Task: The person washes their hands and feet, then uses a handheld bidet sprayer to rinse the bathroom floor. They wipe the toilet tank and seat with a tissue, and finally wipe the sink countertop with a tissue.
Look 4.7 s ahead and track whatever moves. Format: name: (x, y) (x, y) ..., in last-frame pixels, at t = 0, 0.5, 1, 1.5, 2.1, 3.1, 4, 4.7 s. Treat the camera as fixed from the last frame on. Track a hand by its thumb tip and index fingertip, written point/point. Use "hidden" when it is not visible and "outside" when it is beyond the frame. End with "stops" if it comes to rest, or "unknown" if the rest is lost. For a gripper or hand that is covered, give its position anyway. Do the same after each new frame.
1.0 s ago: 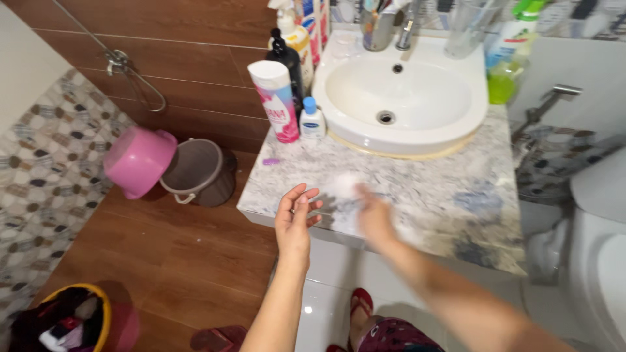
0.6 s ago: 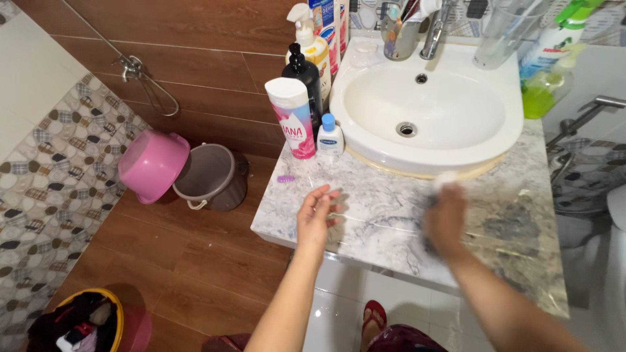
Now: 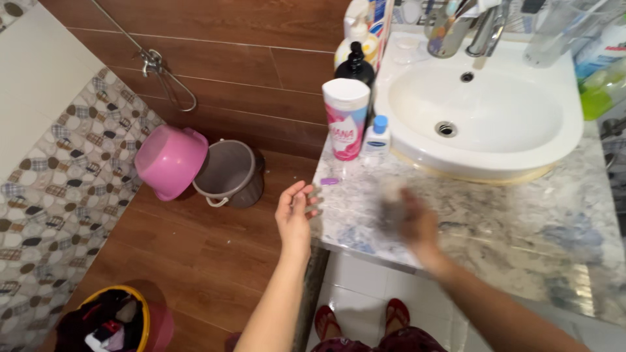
crumpled white tissue: (393, 191) (316, 209) (406, 250) (332, 242) (530, 287) (604, 270) (548, 242) (605, 122)
left hand: (301, 194)/(305, 186) (301, 193)/(307, 185) (309, 188)/(315, 180) (324, 189)/(331, 179) (403, 207)/(410, 201) (443, 217)/(439, 201) (535, 223)/(529, 205) (552, 178)/(549, 171)
right hand: (407, 218)/(401, 193) (311, 236)/(308, 220) (393, 282)/(401, 281) (352, 268)/(356, 259) (531, 330)/(515, 303) (617, 291)/(611, 279) (566, 266)/(558, 255) (609, 138)/(612, 127)

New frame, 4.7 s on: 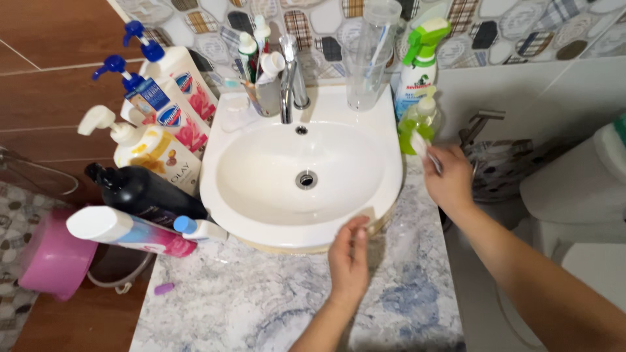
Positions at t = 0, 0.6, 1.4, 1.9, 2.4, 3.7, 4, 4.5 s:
crumpled white tissue: (421, 146) (312, 206) (209, 165) (253, 232) (342, 212) (337, 311) hidden hidden
left hand: (363, 229)/(366, 218) (300, 276)/(298, 263) (245, 270)/(246, 261) (244, 288)/(240, 275) outside/(248, 345) (299, 334)/(292, 320) (303, 330)/(297, 316) (303, 339)/(309, 336)
right hand: (427, 161)/(427, 150) (316, 222)/(314, 209) (229, 169)/(225, 172) (283, 224)/(256, 225) (362, 219)/(350, 211) (339, 309)/(338, 311) (339, 262)/(337, 262) (312, 316)/(299, 312)

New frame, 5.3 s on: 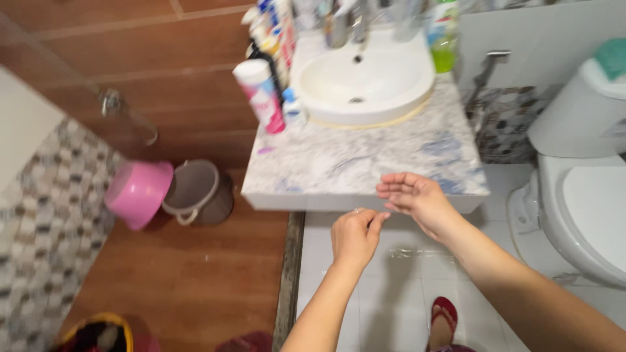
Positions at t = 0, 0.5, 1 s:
left hand: (385, 214)/(376, 222) (487, 214)/(473, 214) (491, 169)/(484, 164)
right hand: (393, 195)/(385, 180) (490, 210)/(496, 207) (526, 172)/(513, 164)

